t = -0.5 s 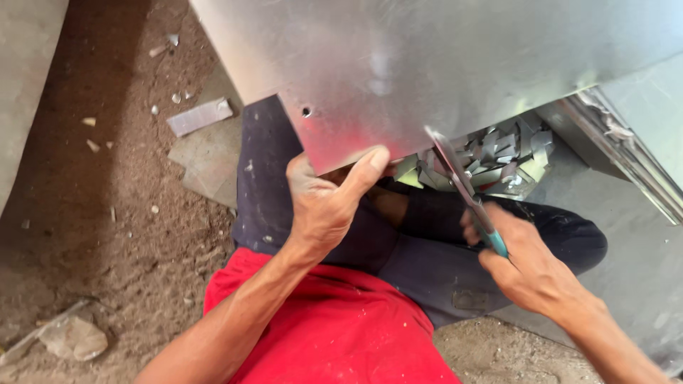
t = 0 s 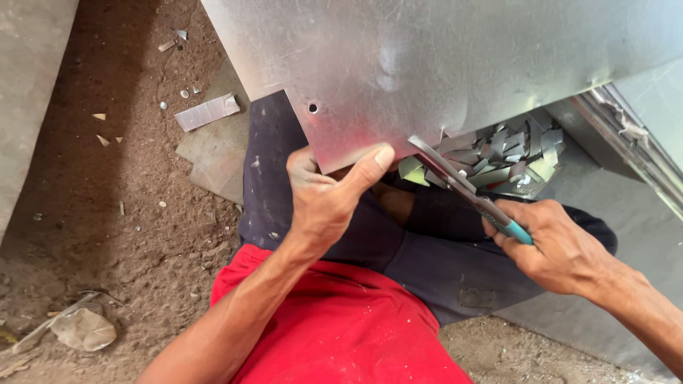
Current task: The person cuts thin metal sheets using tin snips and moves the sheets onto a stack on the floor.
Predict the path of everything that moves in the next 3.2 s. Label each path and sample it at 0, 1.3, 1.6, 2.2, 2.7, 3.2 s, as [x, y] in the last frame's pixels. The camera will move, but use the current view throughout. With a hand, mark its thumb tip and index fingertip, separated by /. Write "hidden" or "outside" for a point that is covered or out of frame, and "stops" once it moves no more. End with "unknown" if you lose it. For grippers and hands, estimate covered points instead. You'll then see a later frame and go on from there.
large notched metal sheet: [422, 59] [453, 52] [452, 18] outside outside outside
teal-handled tin snips: [471, 193] [403, 205] [404, 206] [433, 302] [433, 302] hidden
left hand: [383, 157]/[385, 150] [368, 147]/[364, 142] [378, 156]/[368, 133] [297, 91]/[292, 77] outside [380, 189]/[374, 180]
right hand: [504, 247]/[494, 234] [413, 266]/[401, 246] [424, 273]/[416, 260] [447, 278]/[447, 247] [513, 254]/[494, 253] [619, 242]/[596, 243]

